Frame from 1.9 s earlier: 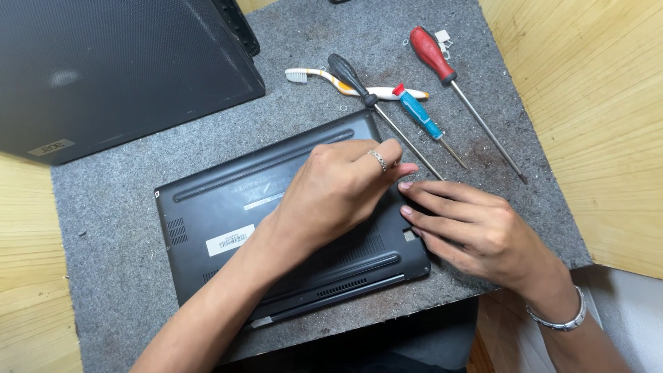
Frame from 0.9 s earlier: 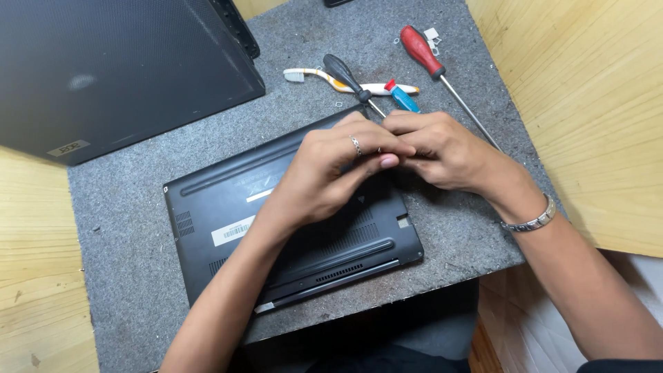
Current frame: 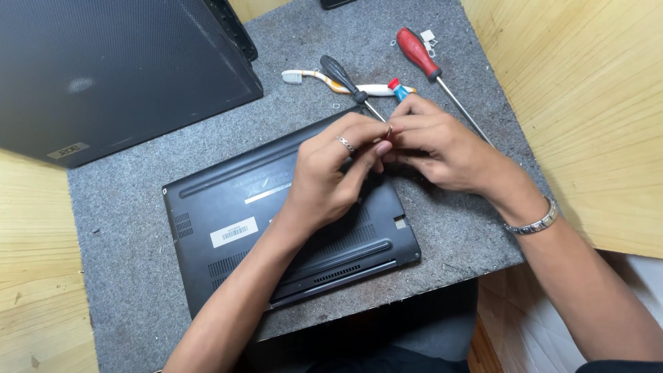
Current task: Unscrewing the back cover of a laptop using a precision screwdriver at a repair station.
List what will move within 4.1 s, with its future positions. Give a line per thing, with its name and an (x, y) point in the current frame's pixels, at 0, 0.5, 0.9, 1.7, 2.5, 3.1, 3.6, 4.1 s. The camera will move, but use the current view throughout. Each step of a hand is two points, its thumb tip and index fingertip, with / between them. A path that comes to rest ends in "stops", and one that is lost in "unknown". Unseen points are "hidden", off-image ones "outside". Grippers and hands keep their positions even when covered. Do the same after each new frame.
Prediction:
small red precision screwdriver: (387, 135) (373, 133) (357, 126) (325, 113) (324, 114) (322, 95) (340, 88) hidden
left hand: (386, 140)/(395, 140) (388, 134)/(381, 136) (384, 140)/(388, 136) (308, 84)/(323, 107) (313, 86)/(328, 110) (323, 93)/(330, 80) (338, 68)/(345, 80) (378, 86)/(368, 92)
right hand: (384, 156)/(385, 159) (380, 155)/(382, 161) (384, 154)/(380, 157) (379, 162)/(381, 153) (380, 165)/(392, 164) (378, 144)/(366, 133) (381, 146)/(370, 139) (384, 138)/(372, 133)

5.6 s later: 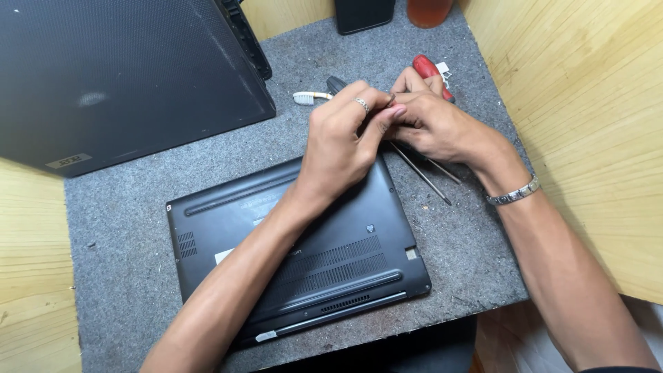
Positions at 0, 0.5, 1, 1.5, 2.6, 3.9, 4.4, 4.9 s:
small red precision screwdriver: (391, 104) (388, 106) (390, 105) (428, 125) hidden hidden hidden hidden
long black-handled screwdriver: (375, 126) (375, 126) (375, 126) (373, 112) (390, 23) (409, 32) (413, 51) (406, 39)
left hand: (396, 108)/(391, 112) (390, 113)/(394, 107) (398, 113)/(395, 103) (343, 101)/(354, 90) outside/(401, 11) outside outside outside/(491, 30)
right hand: (379, 132)/(395, 139) (375, 128)/(379, 141) (380, 127)/(396, 134) (451, 138)/(454, 144) (375, 101)/(373, 114) (401, 118)/(392, 140) (374, 123)/(379, 136) (372, 125)/(377, 129)

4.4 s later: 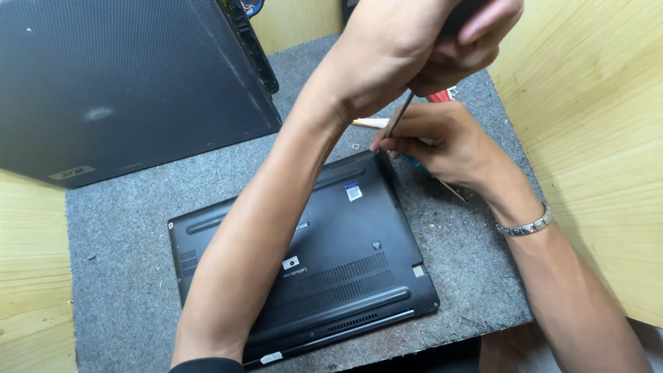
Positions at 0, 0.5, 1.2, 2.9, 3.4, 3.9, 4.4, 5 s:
long black-handled screwdriver: (420, 81) (413, 67) (404, 47) (398, 90) (400, 70) (405, 67) (416, 63) (393, 56)
left hand: outside/(465, 9) (572, 3)/(498, 58) (473, 12)/(447, 53) (396, 33)/(399, 34) (478, 49)/(441, 33) (407, 40)/(420, 27) (422, 41)/(425, 22) (411, 37)/(385, 27)
right hand: (376, 138)/(380, 151) (373, 140)/(378, 144) (384, 144)/(388, 147) (380, 132)/(350, 115) (392, 130)/(405, 143) (376, 127)/(356, 107) (378, 125)/(363, 88) (373, 129)/(352, 88)

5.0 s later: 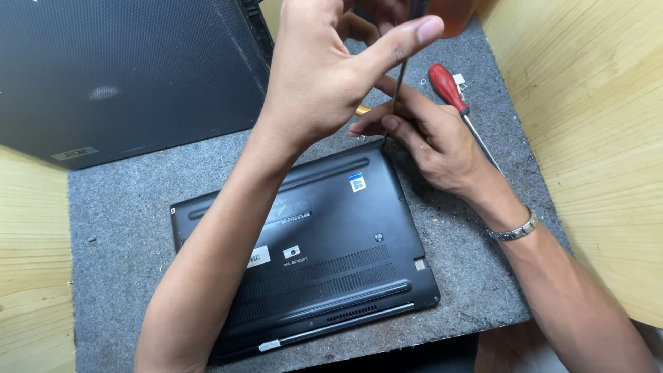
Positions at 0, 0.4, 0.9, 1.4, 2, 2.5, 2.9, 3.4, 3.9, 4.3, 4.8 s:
long black-handled screwdriver: (409, 44) (271, 44) (7, 186) outside outside outside outside outside outside outside (44, 173)
left hand: (431, 21)/(405, 11) (246, 17)/(248, 9) outside outside outside outside outside outside outside outside outside
right hand: (386, 118)/(365, 77) (390, 104)/(371, 94) (349, 157)/(342, 149) (377, 149)/(366, 144) (379, 147)/(367, 143) (213, 217)/(199, 174) (171, 225)/(160, 205) (172, 245)/(153, 207) (171, 245)/(150, 208) (172, 244)/(149, 208) (123, 197)/(118, 202)

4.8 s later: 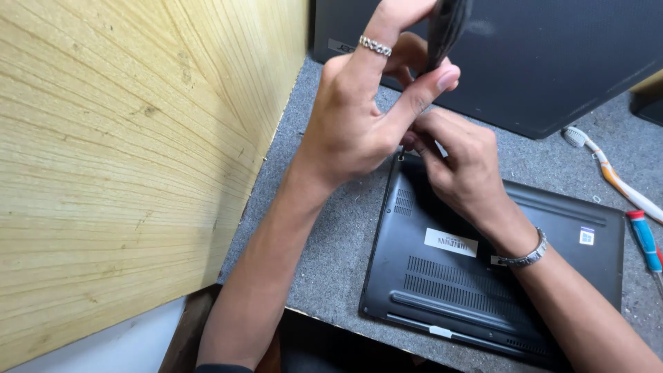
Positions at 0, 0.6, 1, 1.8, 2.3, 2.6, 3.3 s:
long black-handled screwdriver: (428, 81) (430, 85) (432, 89) (410, 94) (411, 91) (408, 76) (401, 86)
left hand: (452, 73)/(437, 3) (443, 15)/(407, 42) (472, 2)/(531, 35) (434, 83)/(431, 23) (439, 101)/(450, 65) (430, 112)/(444, 63) (424, 112)/(390, 95)
right hand: (411, 132)/(408, 134) (399, 145)/(398, 148) (406, 137)/(408, 153) (403, 140)/(394, 146) (410, 139)/(393, 145) (405, 136)/(394, 142) (399, 145)/(386, 142)

